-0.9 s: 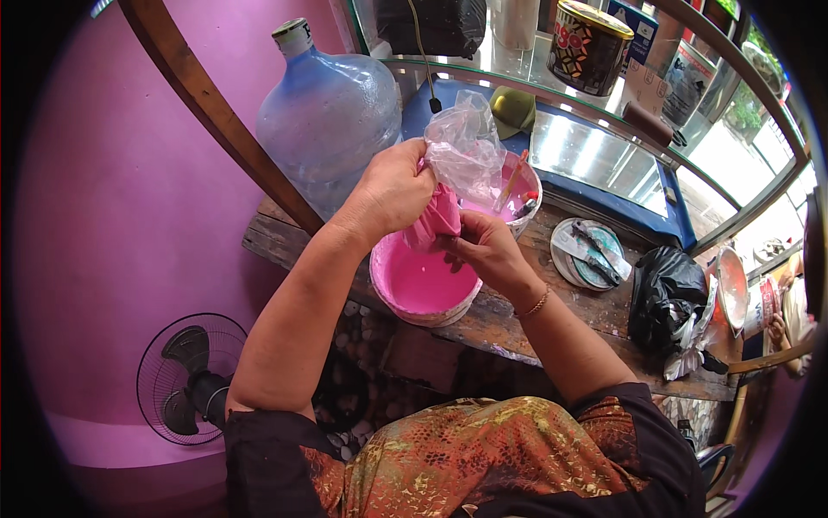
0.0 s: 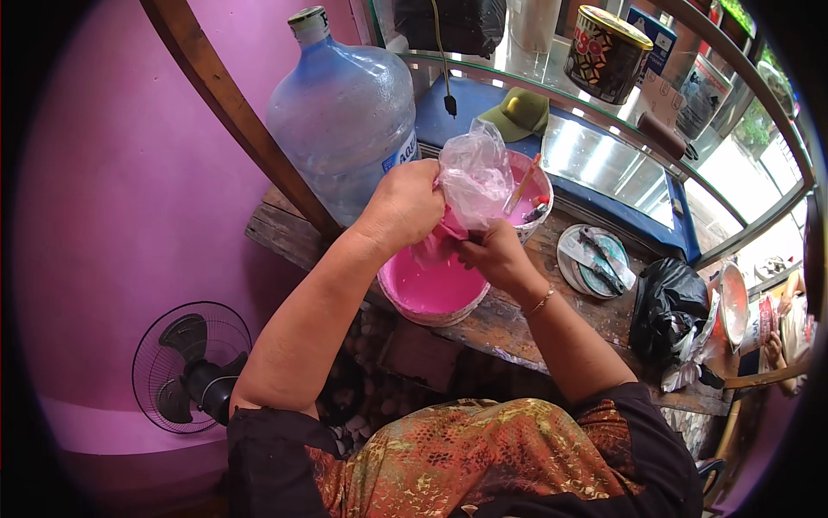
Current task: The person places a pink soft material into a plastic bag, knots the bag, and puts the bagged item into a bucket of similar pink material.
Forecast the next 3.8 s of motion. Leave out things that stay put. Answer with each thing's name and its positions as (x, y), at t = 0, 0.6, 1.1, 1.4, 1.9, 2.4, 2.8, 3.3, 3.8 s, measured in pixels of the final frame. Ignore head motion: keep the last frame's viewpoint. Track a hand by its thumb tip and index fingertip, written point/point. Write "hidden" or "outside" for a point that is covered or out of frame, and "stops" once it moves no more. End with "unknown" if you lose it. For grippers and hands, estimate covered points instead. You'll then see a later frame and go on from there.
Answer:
clear plastic bag with pink material: (463, 201) (453, 221) (447, 226) (447, 225) (450, 231) (455, 213) (447, 222) (449, 224) (448, 229)
left hand: (438, 185)/(435, 178) (439, 220)/(432, 199) (441, 214)/(437, 181) (436, 226)/(423, 172) (438, 230)/(438, 222) (452, 259)/(438, 216) (413, 242)/(426, 229) (413, 256)/(424, 253) (417, 250)/(424, 245)
right hand: (450, 249)/(447, 241) (488, 199)/(482, 189) (433, 237)/(431, 208) (445, 228)/(443, 222) (441, 240)/(440, 232) (454, 187)/(453, 198) (459, 203)/(456, 213) (446, 204)/(447, 211) (442, 202)/(449, 218)

